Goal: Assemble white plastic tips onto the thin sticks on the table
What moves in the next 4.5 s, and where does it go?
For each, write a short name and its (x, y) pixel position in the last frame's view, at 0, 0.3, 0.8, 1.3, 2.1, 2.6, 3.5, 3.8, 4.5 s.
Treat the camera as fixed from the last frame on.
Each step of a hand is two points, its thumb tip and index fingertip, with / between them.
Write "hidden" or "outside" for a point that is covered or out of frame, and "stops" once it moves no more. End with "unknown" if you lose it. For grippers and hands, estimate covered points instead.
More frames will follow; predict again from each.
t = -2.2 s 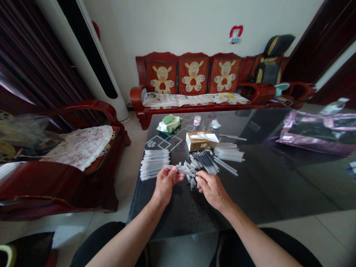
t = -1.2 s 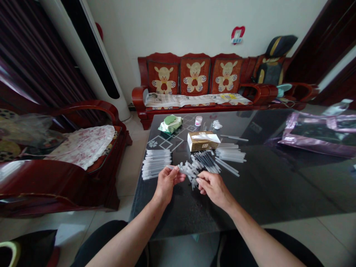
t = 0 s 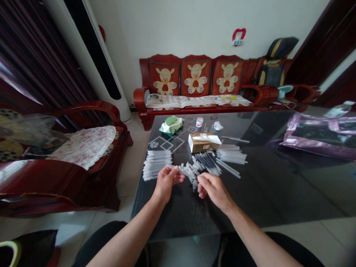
translucent white pen barrel: (182, 172) (181, 173) (181, 172) (181, 173) (181, 172) (182, 173) (182, 173) (182, 173) (205, 164)
left hand: (179, 167)/(178, 170) (180, 167)/(178, 173) (180, 167)/(180, 172) (180, 167)/(178, 173) (178, 166)/(177, 171) (180, 168)/(180, 172) (180, 168)/(180, 173) (179, 167)/(179, 173) (184, 178)/(187, 178)
right hand: (199, 177)/(196, 184) (196, 182)/(197, 190) (199, 177)/(195, 187) (196, 182)/(197, 190) (198, 180)/(195, 183) (198, 180)/(198, 190) (197, 179)/(197, 189) (198, 178)/(195, 188) (210, 172)/(208, 175)

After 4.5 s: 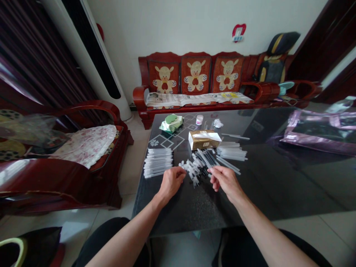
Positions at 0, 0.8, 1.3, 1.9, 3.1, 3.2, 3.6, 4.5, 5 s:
translucent white pen barrel: (205, 161) (207, 161) (193, 173) (178, 167) (198, 167) (199, 167) (195, 172) (191, 176) (191, 177)
translucent pen cap: hidden hidden hidden hidden (188, 172) (182, 166) (179, 163) (181, 169) (183, 170)
left hand: (185, 176)/(187, 176) (178, 172)/(182, 172) (190, 171)/(192, 173) (182, 165)/(182, 169) (192, 174)/(193, 173) (186, 167)/(186, 168) (179, 162)/(182, 164) (181, 164)/(183, 167) (184, 166)/(185, 168)
right hand: (211, 168)/(208, 172) (213, 168)/(211, 170) (200, 176)/(199, 185) (202, 174)/(202, 179) (205, 169)/(204, 178) (205, 170)/(202, 177) (202, 174)/(199, 181) (194, 181)/(192, 182) (196, 181)/(193, 188)

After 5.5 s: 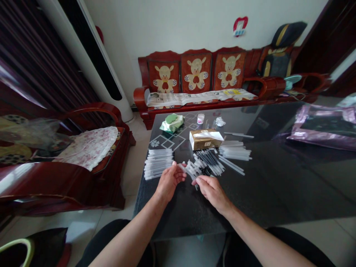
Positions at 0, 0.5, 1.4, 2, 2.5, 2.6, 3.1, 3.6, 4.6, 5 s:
translucent white pen barrel: (191, 175) (193, 181) (160, 162) hidden hidden hidden hidden hidden hidden hidden
translucent white pen barrel: (231, 163) (231, 163) (231, 163) (231, 164) (229, 164) (229, 164) (200, 170) (184, 173) (182, 170) (163, 159)
thin black pen refill: hidden hidden hidden hidden hidden hidden hidden hidden (206, 161) (198, 171)
left hand: (177, 163)/(186, 166) (195, 183)/(200, 180) (160, 166)/(164, 164) (170, 166)/(174, 164) (182, 172)/(186, 170) (182, 172)/(186, 170) (189, 173)/(191, 172) (187, 169)/(185, 173) (183, 166)/(184, 170) (161, 155)/(163, 157)
right hand: (198, 178)/(193, 186) (196, 183)/(196, 192) (218, 170)/(218, 178) (239, 164)/(237, 168) (236, 167)/(237, 168) (236, 167)/(237, 168) (208, 179)/(209, 179) (211, 168)/(212, 170) (208, 167)/(208, 169) (208, 175)/(209, 177)

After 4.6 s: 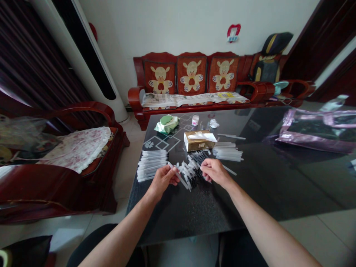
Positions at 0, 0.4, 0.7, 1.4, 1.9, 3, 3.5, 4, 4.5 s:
translucent white pen barrel: (175, 171) (157, 161) (161, 162) (163, 163) (173, 169) (169, 167) (169, 166) (176, 170) (176, 170)
thin black pen refill: (200, 162) (191, 172) (188, 172) (188, 172) (188, 172) hidden hidden hidden hidden
small pen tip: hidden hidden hidden hidden hidden (176, 178) (182, 176) (194, 174) (191, 175)
left hand: (177, 168)/(177, 171) (154, 156)/(157, 158) (158, 158)/(159, 159) (160, 159)/(162, 161) (173, 167)/(173, 168) (165, 163)/(168, 165) (164, 162)/(166, 163) (172, 165)/(174, 167) (173, 166)/(174, 168)
right hand: (201, 168)/(202, 170) (201, 177)/(203, 178) (200, 178)/(202, 179) (201, 178)/(202, 180) (196, 176)/(196, 176) (177, 181)/(177, 180) (182, 178)/(180, 176) (196, 178)/(195, 174) (193, 179)/(192, 176)

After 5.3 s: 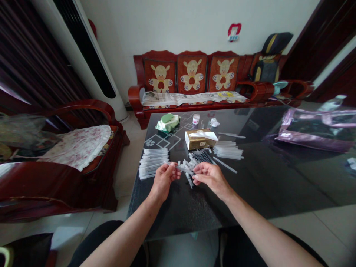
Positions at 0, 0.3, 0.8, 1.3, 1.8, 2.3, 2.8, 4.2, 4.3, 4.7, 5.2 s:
translucent white pen barrel: (178, 167) (179, 167) (180, 167) (180, 167) (180, 167) (179, 166) (180, 167) (198, 158) (199, 156) (203, 154) (202, 154)
left hand: (176, 163)/(178, 166) (175, 163)/(177, 165) (175, 163)/(177, 165) (175, 164)/(178, 165) (175, 164)/(178, 165) (175, 163)/(177, 165) (175, 163)/(177, 165) (186, 181)/(189, 180) (186, 182)/(190, 181) (193, 188)/(195, 183) (191, 190)/(197, 185)
right hand: (194, 176)/(194, 171) (194, 174)/(195, 173) (196, 169)/(194, 177) (196, 170)/(194, 178) (196, 170)/(194, 178) (195, 171)/(194, 176) (194, 173)/(194, 176) (203, 164)/(202, 169) (204, 163)/(203, 167) (207, 161)/(207, 163) (205, 162)/(206, 163)

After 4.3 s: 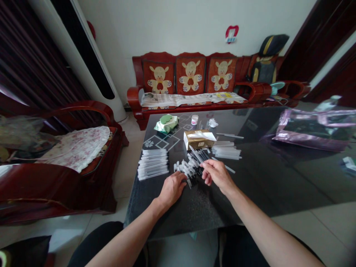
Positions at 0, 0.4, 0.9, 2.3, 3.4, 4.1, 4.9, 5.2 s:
translucent white pen barrel: (197, 156) (202, 154) (200, 155) (187, 170) (183, 173) (179, 174) (155, 156) (153, 154)
translucent pen cap: hidden (189, 183) (189, 183) (170, 164) (174, 168) (173, 169) hidden hidden
left hand: (185, 183)/(188, 182) (191, 188)/(194, 184) (190, 190)/(195, 185) (169, 162)/(168, 160) (172, 162)/(175, 165) (172, 163)/(174, 166) (149, 153)/(147, 153) (145, 154)/(144, 153)
right hand: (202, 163)/(201, 167) (205, 161)/(205, 163) (204, 162)/(204, 164) (196, 175)/(195, 178) (185, 179)/(185, 181) (183, 174)/(183, 184) (193, 168)/(191, 175) (192, 172)/(190, 177)

